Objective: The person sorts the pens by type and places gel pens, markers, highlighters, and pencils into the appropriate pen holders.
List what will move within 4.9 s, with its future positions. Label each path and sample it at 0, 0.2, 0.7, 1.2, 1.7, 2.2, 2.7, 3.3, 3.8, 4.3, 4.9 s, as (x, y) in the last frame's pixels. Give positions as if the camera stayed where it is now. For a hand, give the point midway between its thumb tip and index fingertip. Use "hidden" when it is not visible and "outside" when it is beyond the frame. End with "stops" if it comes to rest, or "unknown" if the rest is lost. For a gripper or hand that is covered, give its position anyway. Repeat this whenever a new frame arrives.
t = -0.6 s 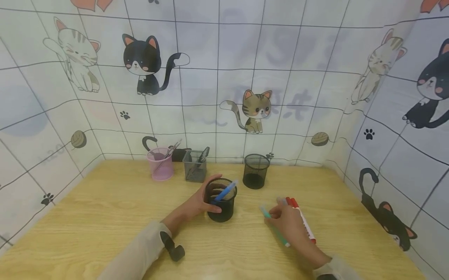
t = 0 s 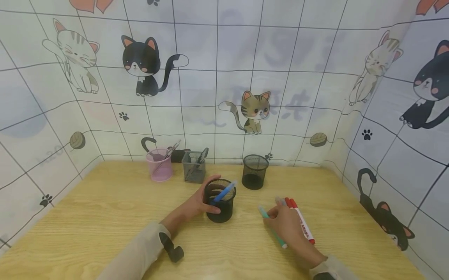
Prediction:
teal green highlighter pen: (274, 227) (273, 227) (272, 221) (269, 205) (260, 190) (251, 180) (243, 180) (232, 187) (224, 195) stops
right hand: (269, 218) (269, 218) (269, 211) (272, 194) (267, 180) (258, 173) (250, 172) (242, 182) (239, 183) (238, 183) (267, 194)

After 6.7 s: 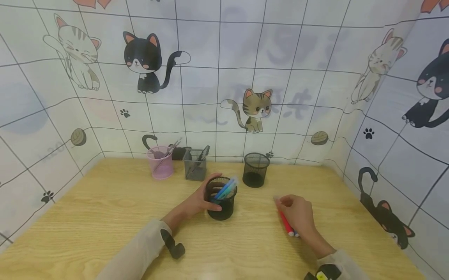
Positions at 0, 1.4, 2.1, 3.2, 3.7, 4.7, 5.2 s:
pink-red highlighter pen: (284, 218) (272, 219) (271, 219) (267, 212) (259, 197) (240, 181) (232, 190)
right hand: (282, 202) (271, 210) (271, 212) (267, 202) (263, 188) (247, 175) (241, 182)

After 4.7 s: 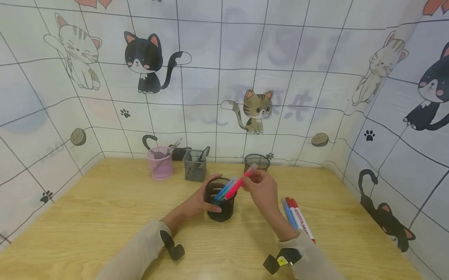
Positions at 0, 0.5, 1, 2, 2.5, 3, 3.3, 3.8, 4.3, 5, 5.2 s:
pink-red highlighter pen: (241, 182) (232, 191) (227, 197) stops
blue highlighter pen: (290, 215) (290, 215) (290, 215) (290, 215) (290, 215) (290, 218) (290, 219) (290, 219) (282, 222) (277, 223) (275, 224)
right hand: (248, 176) (241, 183) (240, 184) (243, 182) (263, 187) (282, 196) (293, 203) (292, 205) (287, 208) (277, 210) (276, 211)

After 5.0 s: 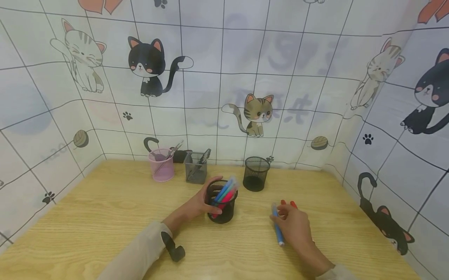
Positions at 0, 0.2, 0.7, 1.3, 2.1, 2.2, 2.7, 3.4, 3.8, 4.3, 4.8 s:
blue highlighter pen: (277, 225) (275, 226) (271, 226) (271, 225) (268, 221) (266, 218) (261, 201) (252, 178) (242, 181) (234, 188) (227, 198)
right hand: (277, 213) (276, 213) (271, 216) (271, 217) (268, 210) (267, 207) (265, 192) (259, 172) (249, 176) (241, 183) (239, 184)

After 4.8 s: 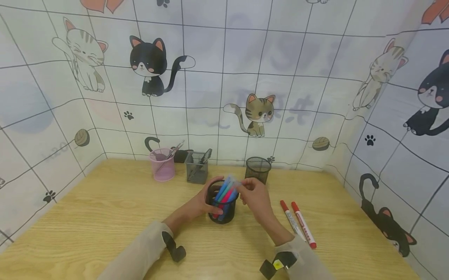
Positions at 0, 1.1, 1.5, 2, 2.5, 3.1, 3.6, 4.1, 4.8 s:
round black mesh pen holder: (222, 203) (223, 194) (225, 190) (225, 180) (226, 173) stops
round black mesh pen holder: (258, 170) (258, 170) (258, 170) (258, 170) (258, 170) (258, 170) (258, 170) (259, 173) (262, 180)
blue highlighter pen: (230, 199) (228, 170) stops
left hand: (225, 194) (222, 189) (227, 188) (227, 178) (225, 171) (223, 172) (245, 182) (255, 175) (259, 177)
right hand: (240, 185) (240, 192) (260, 201) (292, 211) (296, 212) (294, 214) (293, 214) (291, 218) (290, 218)

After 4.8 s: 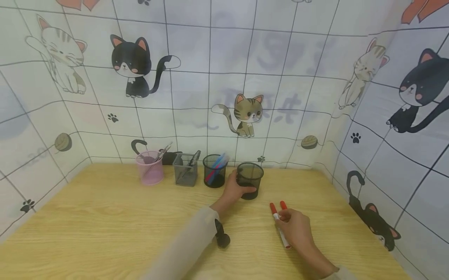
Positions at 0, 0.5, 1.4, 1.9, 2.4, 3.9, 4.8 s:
round black mesh pen holder: (249, 181) (239, 197) (225, 207) stops
white marker with red cap: (279, 225) (278, 225) (272, 227) (270, 227) (271, 227) (268, 190) (247, 186)
left hand: (249, 178) (241, 193) (228, 205) stops
right hand: (280, 217) (280, 217) (274, 220) (271, 222) (271, 220) (273, 185) (253, 182)

